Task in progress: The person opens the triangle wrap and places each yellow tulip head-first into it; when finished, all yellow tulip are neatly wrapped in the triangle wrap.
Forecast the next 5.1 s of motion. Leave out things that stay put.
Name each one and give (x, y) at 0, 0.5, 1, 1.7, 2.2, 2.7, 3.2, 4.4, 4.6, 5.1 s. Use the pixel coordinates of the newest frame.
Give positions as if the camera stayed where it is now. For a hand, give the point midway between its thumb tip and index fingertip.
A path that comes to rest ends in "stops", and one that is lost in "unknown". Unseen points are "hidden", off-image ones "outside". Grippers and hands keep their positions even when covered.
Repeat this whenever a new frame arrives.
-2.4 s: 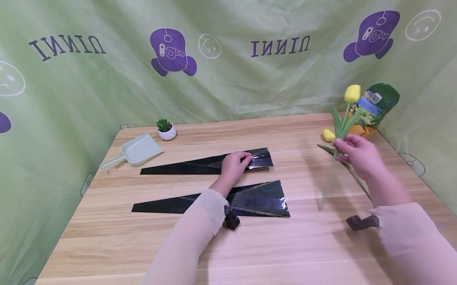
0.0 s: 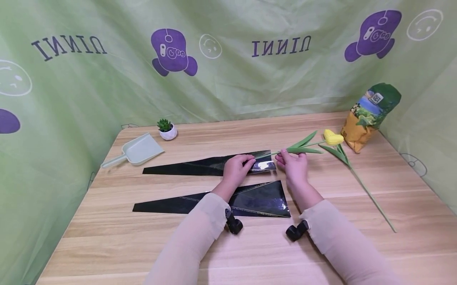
yellow tulip with green stem: (292, 150) (289, 149) (295, 149) (273, 153) (269, 154) (269, 154) (269, 155) (260, 160) (256, 159) (248, 161)
right hand: (287, 149) (293, 146) (307, 144) (282, 150) (280, 150) (294, 147) (306, 146) (296, 153) (291, 154) (281, 156)

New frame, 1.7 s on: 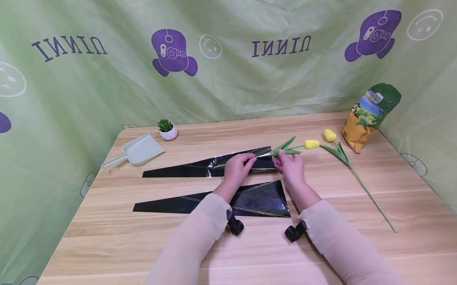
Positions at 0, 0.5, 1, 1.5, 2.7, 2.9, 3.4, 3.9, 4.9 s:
yellow tulip with green stem: (273, 153) (269, 154) (269, 154) (269, 155) (260, 160) (257, 159) (248, 161) (239, 162) (233, 163)
right hand: (282, 150) (280, 150) (294, 147) (306, 146) (296, 153) (291, 154) (282, 156) (274, 157) (269, 160)

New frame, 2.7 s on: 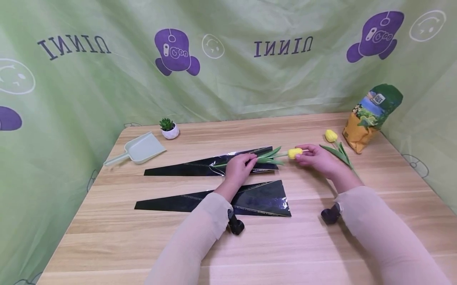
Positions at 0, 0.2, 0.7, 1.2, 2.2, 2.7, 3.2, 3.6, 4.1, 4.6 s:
yellow tulip with green stem: (261, 159) (258, 159) (249, 160) (240, 162) (234, 163) (230, 163) stops
left hand: (258, 158) (258, 158) (258, 158) (258, 158) (257, 158) (257, 158) (257, 158) (257, 159) (254, 159) (266, 181)
right hand: (297, 153) (292, 154) (283, 156) (275, 157) (270, 160) (266, 160) (268, 159) (280, 158) (301, 158) (330, 165)

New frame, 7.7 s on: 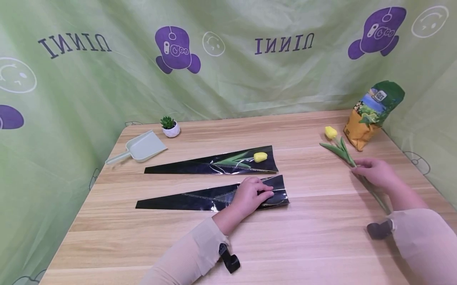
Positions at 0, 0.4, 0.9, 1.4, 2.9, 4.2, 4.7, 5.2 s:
yellow tulip with green stem: (352, 163) (352, 156) (351, 143) (349, 138) (322, 160) (305, 171) (306, 172) (302, 173)
right hand: (356, 165) (352, 158) (351, 144) (349, 138) (318, 161) (301, 170) (313, 167) (308, 169)

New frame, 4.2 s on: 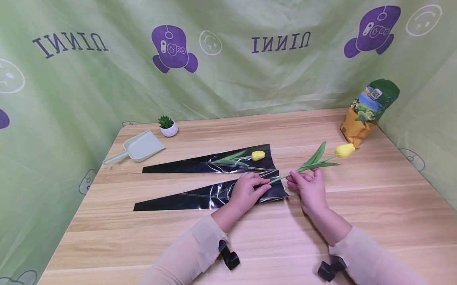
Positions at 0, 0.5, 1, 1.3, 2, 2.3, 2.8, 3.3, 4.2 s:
yellow tulip with green stem: (302, 169) (303, 169) (299, 170) (293, 172) (287, 175) (288, 176) (288, 177) (277, 180) (277, 182)
right hand: (299, 168) (310, 164) (305, 167) (298, 170) (294, 174) (302, 170) (304, 171) (293, 175) (304, 173)

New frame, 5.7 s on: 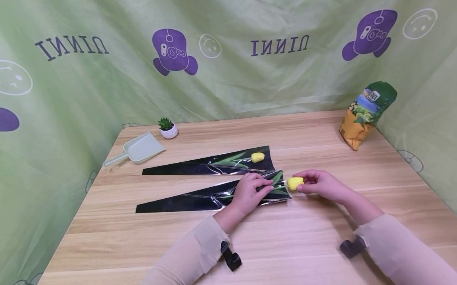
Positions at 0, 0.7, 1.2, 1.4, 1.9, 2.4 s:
yellow tulip with green stem: (264, 188) (260, 189) (254, 190) (252, 190) (248, 192) (247, 193)
right hand: (297, 184) (293, 185) (287, 186) (285, 186) (279, 189) (279, 189)

